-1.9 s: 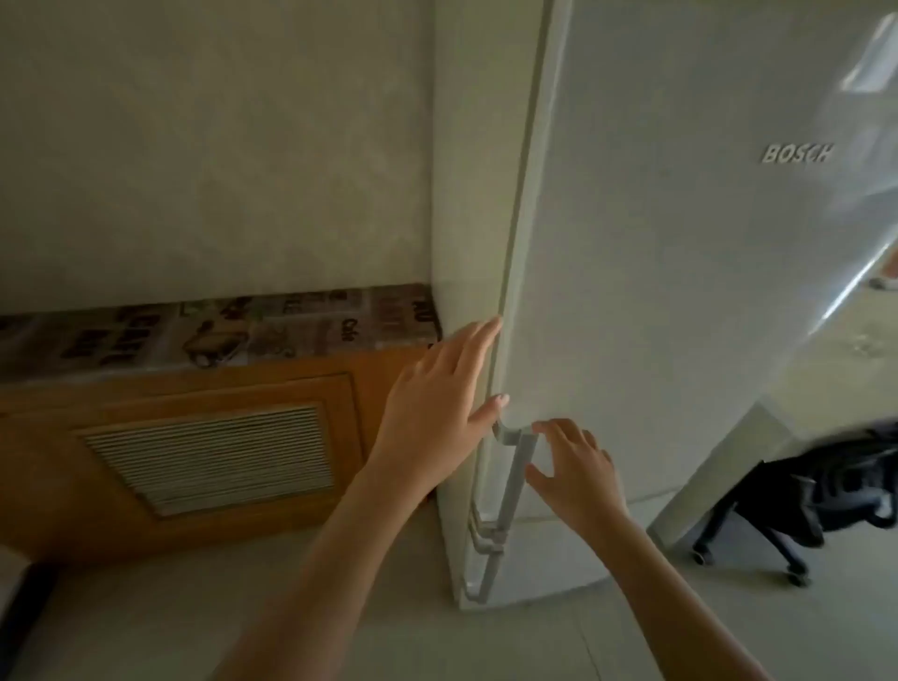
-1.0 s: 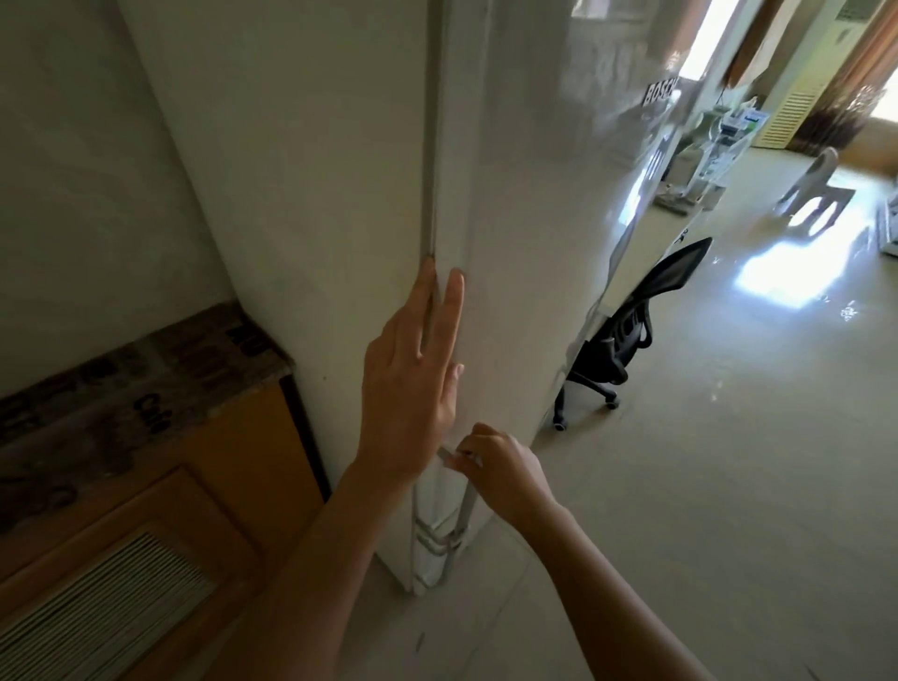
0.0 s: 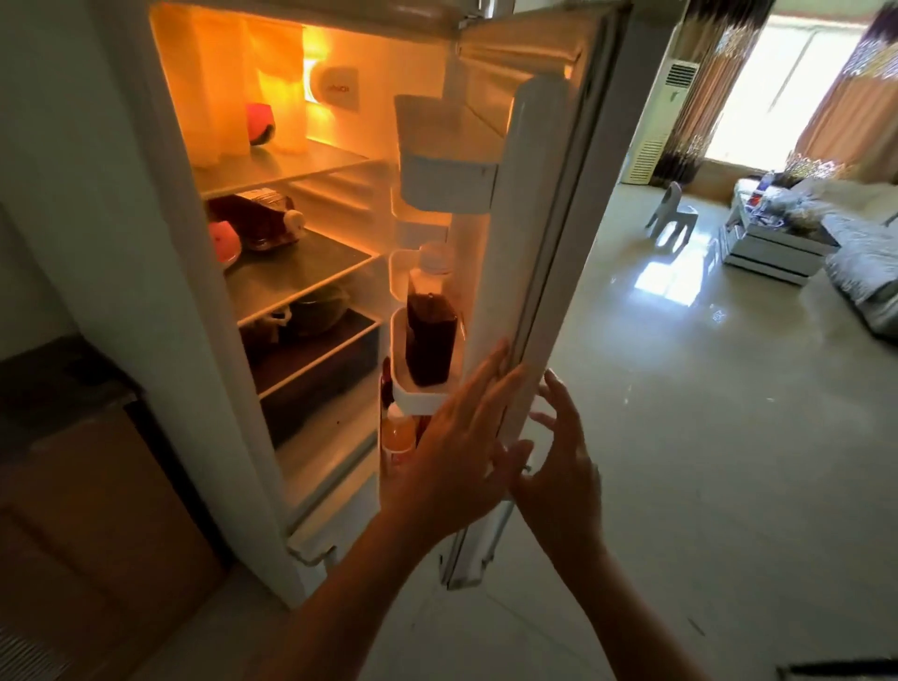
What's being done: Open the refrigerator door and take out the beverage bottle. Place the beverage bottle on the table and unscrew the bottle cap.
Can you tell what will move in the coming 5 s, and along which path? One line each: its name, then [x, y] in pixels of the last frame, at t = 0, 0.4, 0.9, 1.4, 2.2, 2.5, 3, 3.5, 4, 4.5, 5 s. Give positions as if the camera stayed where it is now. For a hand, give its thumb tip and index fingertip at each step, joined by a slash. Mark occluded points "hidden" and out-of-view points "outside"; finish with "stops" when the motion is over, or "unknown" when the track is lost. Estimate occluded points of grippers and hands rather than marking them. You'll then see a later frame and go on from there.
white refrigerator door: [491, 288] [554, 276] [572, 246] [574, 243] [557, 256] [557, 256] [557, 256] [557, 256] hidden hidden hidden
clear bottle of dark red beverage: [431, 323] [431, 323] [431, 323] [619, 273] [717, 233] [831, 352] outside outside [810, 282] [734, 260] [660, 225]
white bottle cap: [434, 257] [434, 257] [434, 257] [639, 227] [751, 177] [890, 278] outside outside [821, 247] [734, 230] [658, 200]
left hand: [535, 433]/[518, 357] [562, 414]/[548, 349] [594, 342]/[558, 281] [603, 319]/[591, 292] [679, 321]/[678, 272] [777, 422]/[755, 373] [894, 514]/[857, 446] [840, 379]/[819, 339] [795, 306]/[774, 281] [748, 269]/[741, 248] [681, 225]/[663, 214]
right hand: [487, 440]/[546, 372] [588, 404]/[663, 352] [664, 359]/[730, 318] [669, 349]/[742, 307] [731, 399]/[783, 373] [820, 474]/[861, 441] outside outside [841, 319]/[831, 311] [776, 269]/[762, 267] [699, 224]/[689, 220]

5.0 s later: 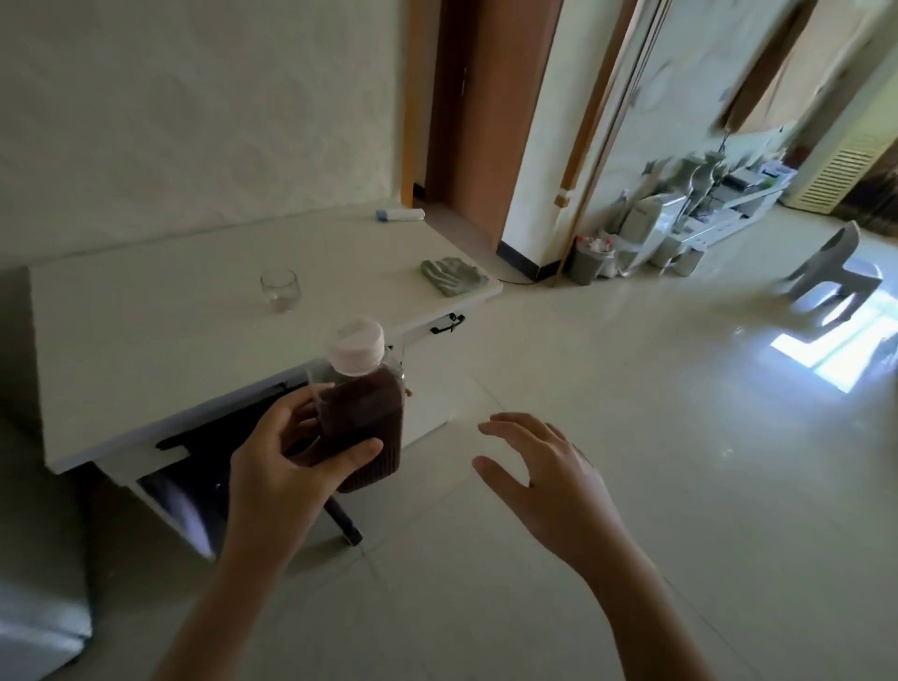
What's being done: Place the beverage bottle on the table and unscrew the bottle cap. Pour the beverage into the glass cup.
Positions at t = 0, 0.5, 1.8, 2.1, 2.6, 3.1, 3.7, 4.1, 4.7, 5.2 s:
clear bottle of dark red beverage: [358, 417] [357, 304] [238, 239] [233, 240] [240, 230] [236, 237] [236, 231] [242, 240] [246, 268] [241, 276]
white bottle cap: [355, 345] [336, 259] [233, 183] [239, 196] [230, 181] [232, 190] [234, 184] [242, 190] [330, 285] [335, 298]
left hand: [377, 455]/[343, 399] [375, 327]/[338, 295] [255, 251]/[224, 234] [257, 248]/[222, 235] [256, 235]/[227, 223] [255, 242]/[224, 230] [252, 243]/[227, 221] [257, 252]/[234, 233] [258, 282]/[234, 263] [255, 289]/[231, 271]
right hand: [476, 457]/[478, 422] [424, 300]/[412, 287] [221, 159]/[227, 176] [217, 190]/[240, 193] [210, 181]/[220, 179] [214, 179]/[225, 192] [218, 165]/[223, 191] [228, 185]/[217, 191] [323, 289]/[330, 279] [329, 308]/[335, 293]

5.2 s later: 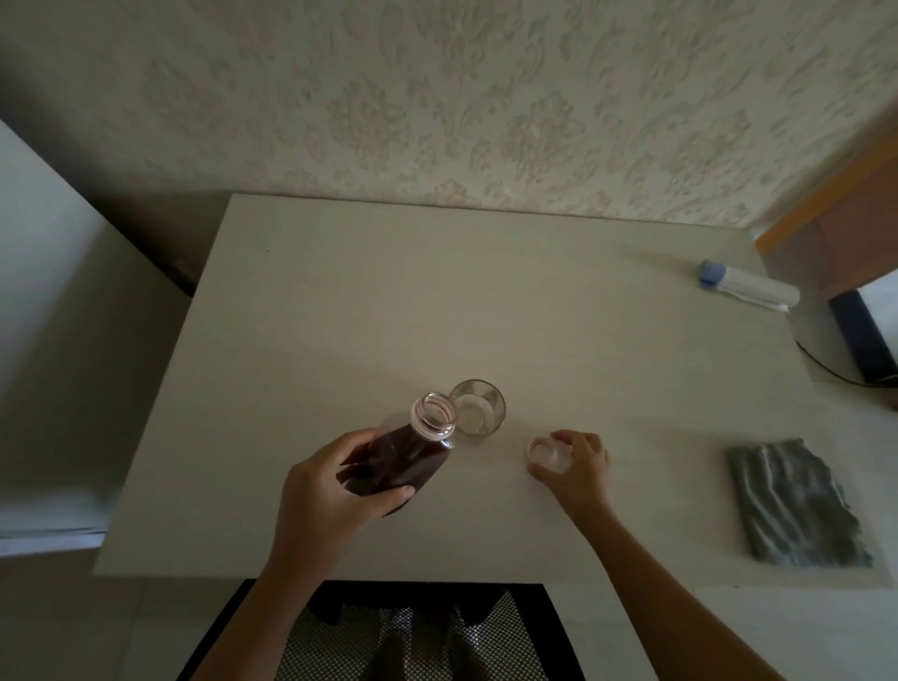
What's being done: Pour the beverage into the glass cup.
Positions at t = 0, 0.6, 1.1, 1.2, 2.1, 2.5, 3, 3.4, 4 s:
clear bottle of dark red beverage: [401, 455] [373, 442] [380, 419] [379, 417] [387, 426] [390, 427] [393, 433] [395, 432] [391, 420]
small glass cup: [477, 409] [467, 410] [455, 399] [455, 401] [456, 405] [461, 406] [465, 412] [475, 407] [474, 417]
left hand: [410, 498]/[390, 437] [379, 487]/[358, 429] [359, 458]/[360, 402] [353, 457]/[361, 400] [356, 475]/[369, 409] [363, 476]/[375, 410] [367, 478]/[381, 410] [382, 475]/[385, 407] [398, 449]/[373, 408]
right hand: [528, 470]/[552, 439] [458, 444]/[473, 377] [456, 433]/[458, 361] [456, 434]/[456, 362] [455, 435]/[455, 362] [457, 435]/[458, 363] [457, 439]/[464, 370] [451, 432]/[474, 364] [450, 444]/[479, 385]

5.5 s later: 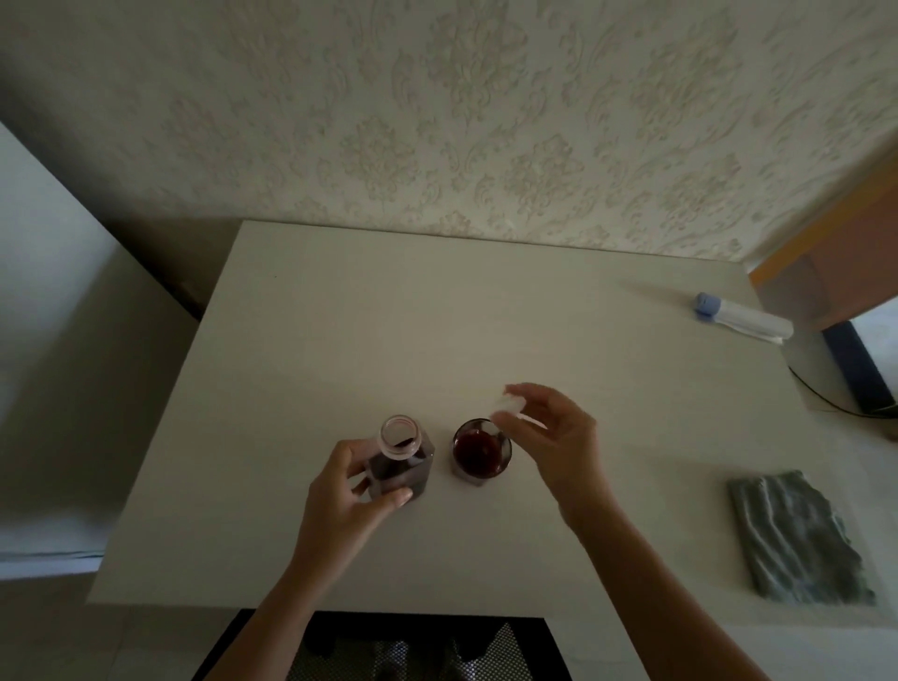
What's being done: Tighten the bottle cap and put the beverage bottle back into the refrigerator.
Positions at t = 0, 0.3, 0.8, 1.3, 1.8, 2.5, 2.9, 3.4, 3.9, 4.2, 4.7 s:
clear bottle of dark red beverage: [400, 465] [403, 473] [394, 513] [415, 546] [412, 552] [425, 544] [418, 479] [352, 512] outside hidden hidden
white bottle cap: [509, 406] [422, 432] [445, 458] [469, 488] [468, 496] [471, 474] [480, 418] [368, 423] [156, 648] hidden hidden
left hand: [405, 500]/[384, 456] [415, 512]/[393, 456] [408, 540]/[393, 459] [419, 564]/[410, 487] [420, 567]/[410, 480] [446, 544]/[403, 457] [424, 514]/[393, 459] [375, 534]/[333, 469] outside unknown
right hand: [495, 418]/[508, 394] [419, 456]/[429, 428] [457, 478]/[422, 423] [470, 510]/[442, 455] [482, 508]/[431, 481] [456, 435]/[453, 439] [465, 399]/[463, 407] [426, 455]/[420, 432] outside/[398, 627] outside unknown

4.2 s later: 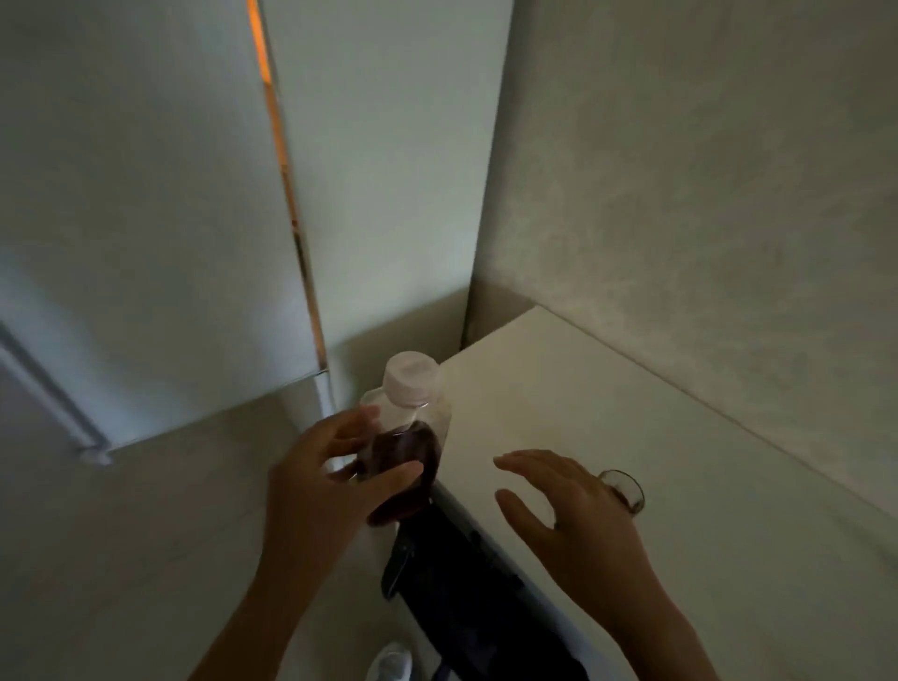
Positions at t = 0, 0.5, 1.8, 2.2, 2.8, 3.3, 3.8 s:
clear bottle of dark red beverage: [403, 449] outside outside outside outside [88, 152] [34, 162]
white bottle cap: [411, 376] outside outside outside outside [55, 91] outside
left hand: [417, 481]/[382, 418] outside outside outside outside [50, 131]/[92, 125] [17, 136]/[40, 133]
right hand: [499, 495]/[493, 464] [15, 663]/[59, 591] outside outside outside/[8, 157] [40, 146]/[65, 152] outside

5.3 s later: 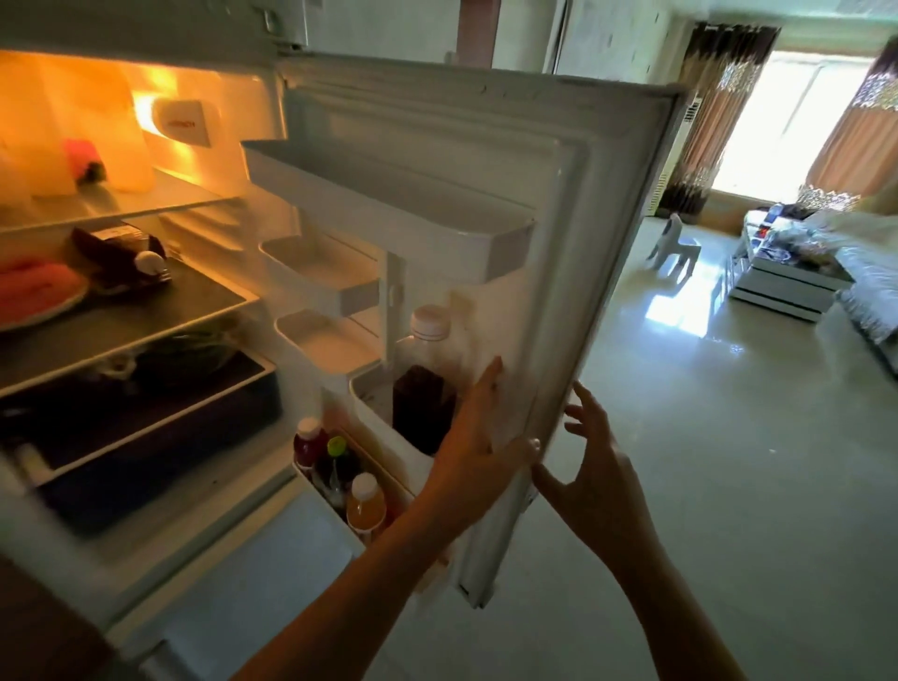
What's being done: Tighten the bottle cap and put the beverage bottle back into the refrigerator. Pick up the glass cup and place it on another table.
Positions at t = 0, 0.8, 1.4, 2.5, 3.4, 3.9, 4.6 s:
white refrigerator door: [421, 309] [234, 339] [151, 307] stops
left hand: [543, 437]/[506, 358] [222, 457]/[75, 377] outside outside [442, 389]/[429, 370] [509, 338]/[499, 329] [532, 283]/[524, 281]
right hand: [516, 466]/[572, 381] [233, 631]/[271, 587] [11, 582]/[50, 580] [8, 503]/[20, 489] [531, 412]/[525, 391] [578, 349]/[575, 337] [579, 284]/[573, 280]

